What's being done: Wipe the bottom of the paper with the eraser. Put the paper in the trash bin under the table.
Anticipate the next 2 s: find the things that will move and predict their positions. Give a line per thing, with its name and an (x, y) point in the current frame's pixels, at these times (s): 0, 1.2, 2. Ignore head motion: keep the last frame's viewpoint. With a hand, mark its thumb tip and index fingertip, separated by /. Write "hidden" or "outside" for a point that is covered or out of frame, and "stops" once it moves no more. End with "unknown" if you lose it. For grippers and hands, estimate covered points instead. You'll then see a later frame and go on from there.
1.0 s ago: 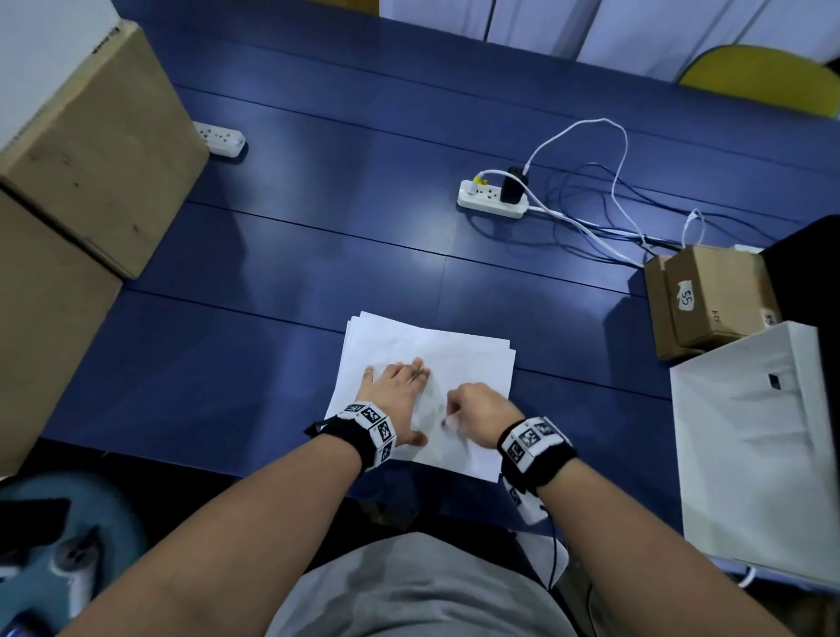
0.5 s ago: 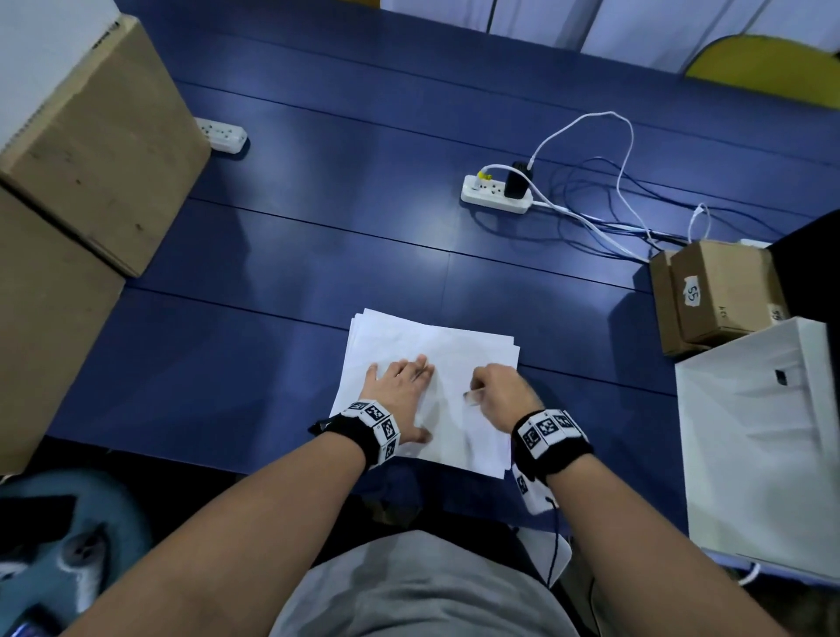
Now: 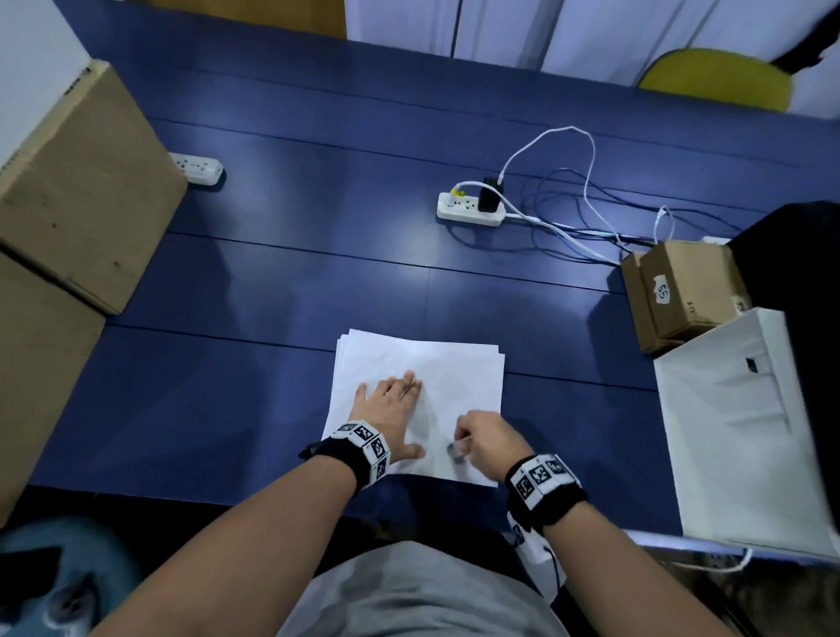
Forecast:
small white eraser: (459, 449) (567, 397) (567, 397)
left hand: (425, 448)/(417, 375) (368, 386)/(329, 377) (373, 403)/(327, 386)
right hand: (466, 442)/(463, 445) (482, 395)/(500, 393) (473, 412)/(472, 399)

